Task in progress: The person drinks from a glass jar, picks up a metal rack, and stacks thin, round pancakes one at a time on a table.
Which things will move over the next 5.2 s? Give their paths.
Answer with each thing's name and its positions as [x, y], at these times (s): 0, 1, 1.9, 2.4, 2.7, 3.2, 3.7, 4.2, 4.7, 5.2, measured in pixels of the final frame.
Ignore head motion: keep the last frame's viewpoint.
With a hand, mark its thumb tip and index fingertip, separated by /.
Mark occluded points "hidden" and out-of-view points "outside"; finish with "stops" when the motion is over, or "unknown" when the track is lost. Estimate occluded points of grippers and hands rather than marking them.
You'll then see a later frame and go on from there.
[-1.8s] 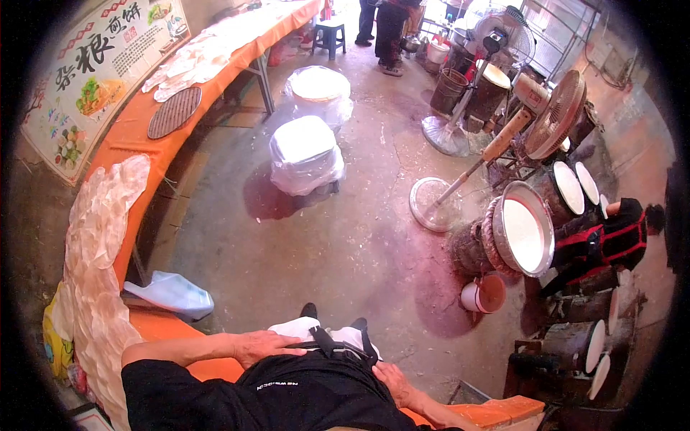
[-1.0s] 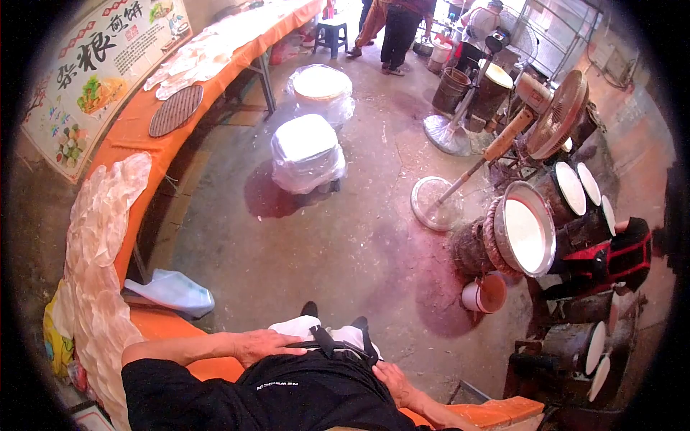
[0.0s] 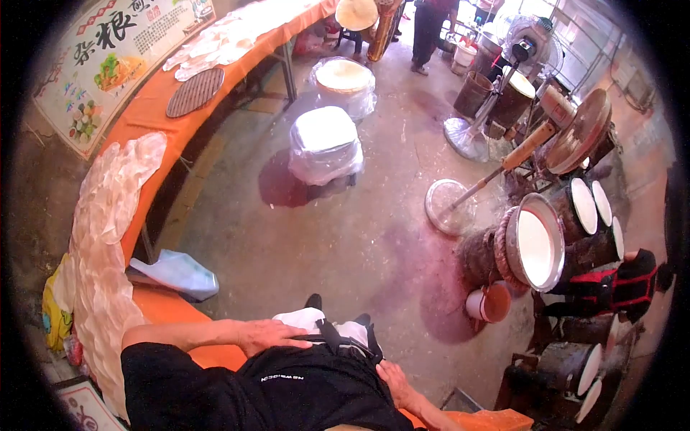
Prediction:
left hand: [270, 368]/[310, 345] [273, 368]/[312, 348] [278, 367]/[316, 345] [278, 365]/[319, 343] [275, 363]/[316, 342] [273, 363]/[314, 342] [272, 364]/[313, 343] [273, 363]/[312, 343] [273, 363]/[313, 342] [279, 351]/[316, 341]
right hand: [373, 396]/[375, 366] [376, 399]/[377, 367] [382, 393]/[380, 365] [377, 396]/[379, 361] [375, 396]/[377, 362] [373, 395]/[374, 362] [372, 397]/[374, 363] [372, 396]/[375, 362] [371, 396]/[375, 363] [358, 401]/[370, 371]

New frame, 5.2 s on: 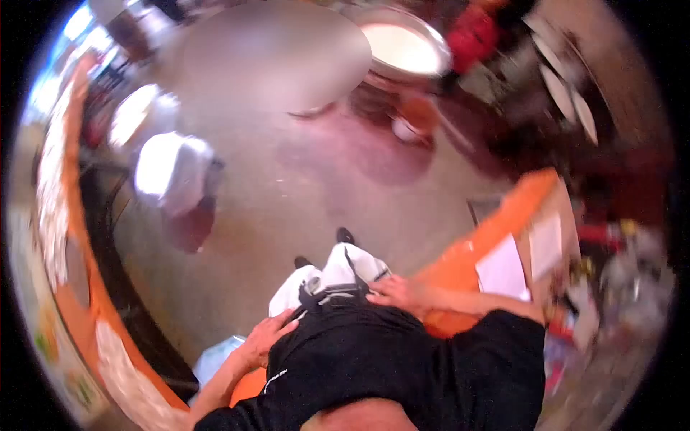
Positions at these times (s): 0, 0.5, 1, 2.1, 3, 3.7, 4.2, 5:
glass jar of green tea: hidden [556, 315] [556, 315] [550, 301] [466, 130] [325, 416] [341, 414] [322, 418]
left hand: [290, 356]/[297, 322] [281, 333]/[304, 314] [333, 302]/[358, 294] [368, 323]/[422, 294] [307, 353]/[331, 319] [305, 370]/[317, 336] [306, 366]/[319, 333] [303, 364]/[320, 333]
right hand: [384, 323]/[363, 293] [390, 369]/[387, 335] [553, 311]/[549, 316] [558, 282]/[569, 287] [468, 175]/[505, 64] outside/[241, 421] [365, 416]/outside [359, 430]/outside

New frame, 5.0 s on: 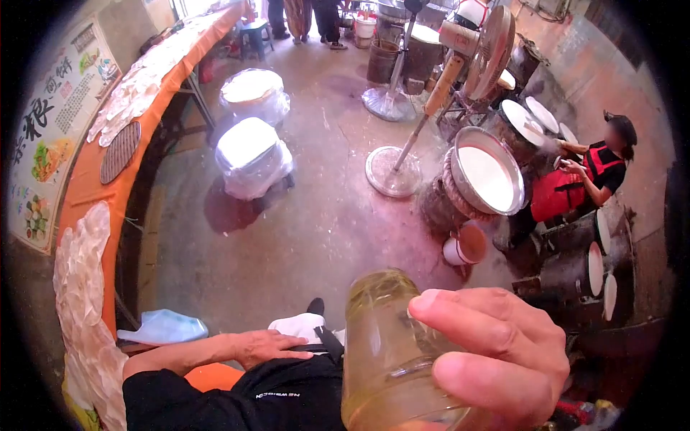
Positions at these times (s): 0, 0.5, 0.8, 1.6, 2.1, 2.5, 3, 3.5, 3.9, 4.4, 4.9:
glass jar of green tea: [397, 356] [392, 377] [409, 376] [463, 368] [454, 353] [452, 351] [468, 361] [477, 362] [484, 360] [493, 352] [494, 334]
right hand: [405, 385]/[453, 358] [418, 390]/[445, 369] [380, 407]/[443, 344] [419, 421]/[483, 376] [449, 384]/[476, 364] [432, 403]/[479, 366] [417, 404]/[478, 331] [414, 391]/[476, 337] [414, 402]/[481, 356] [443, 383]/[491, 365] [446, 372]/[483, 359]

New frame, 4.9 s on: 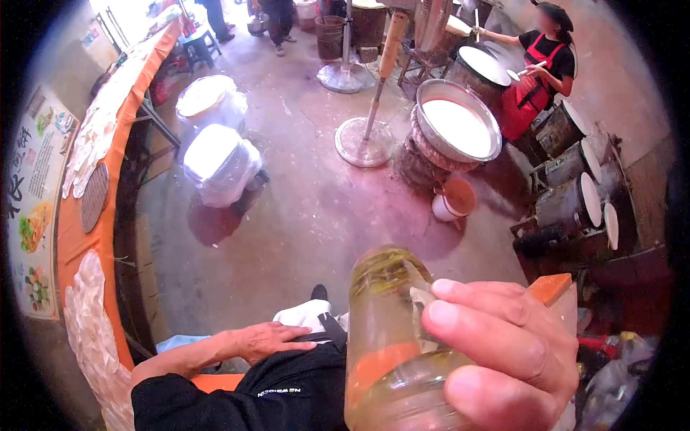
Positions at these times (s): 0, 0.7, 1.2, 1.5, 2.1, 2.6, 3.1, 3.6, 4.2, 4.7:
glass jar of green tea: [401, 343] [535, 330] [564, 363] [552, 389] [546, 407] [532, 407] [536, 405] hidden hidden hidden
left hand: [276, 369]/[312, 347] [282, 356]/[318, 344] [332, 338]/[364, 336] [354, 338]/[386, 334] [389, 345]/[416, 341] [370, 369]/[419, 350] [341, 362]/[394, 343] [293, 363]/[330, 334] [292, 363]/[324, 328] [302, 371]/[335, 333]
right hand: [416, 360]/[447, 348] [485, 339]/[510, 317] [526, 357]/[549, 356] [538, 387]/[548, 395] [541, 404]/[543, 412] [515, 415]/[519, 418] [513, 376]/[520, 379] [415, 334]/[426, 318] [409, 327]/[416, 313] [427, 335]/[426, 314]

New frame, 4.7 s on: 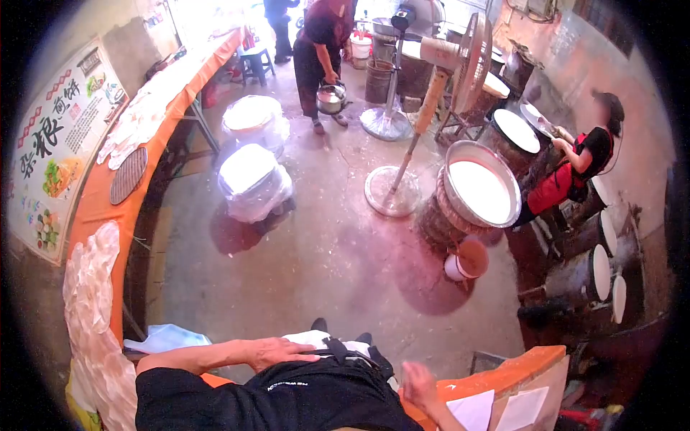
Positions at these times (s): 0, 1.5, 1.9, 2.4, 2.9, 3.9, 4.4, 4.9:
left hand: [280, 383]/[318, 357] [280, 392]/[315, 368] [276, 393]/[314, 369] [278, 391]/[313, 366] [276, 388]/[312, 363] [270, 383]/[305, 361] [265, 371]/[292, 354] [271, 366]/[297, 358]
right hand: [405, 381]/[408, 362] [386, 140]/[408, 95] [366, 293]/[376, 253] [376, 364]/[392, 352] [386, 363]/[387, 367] [382, 365]/[382, 369] [383, 381]/[382, 386] [468, 360]/[467, 362]

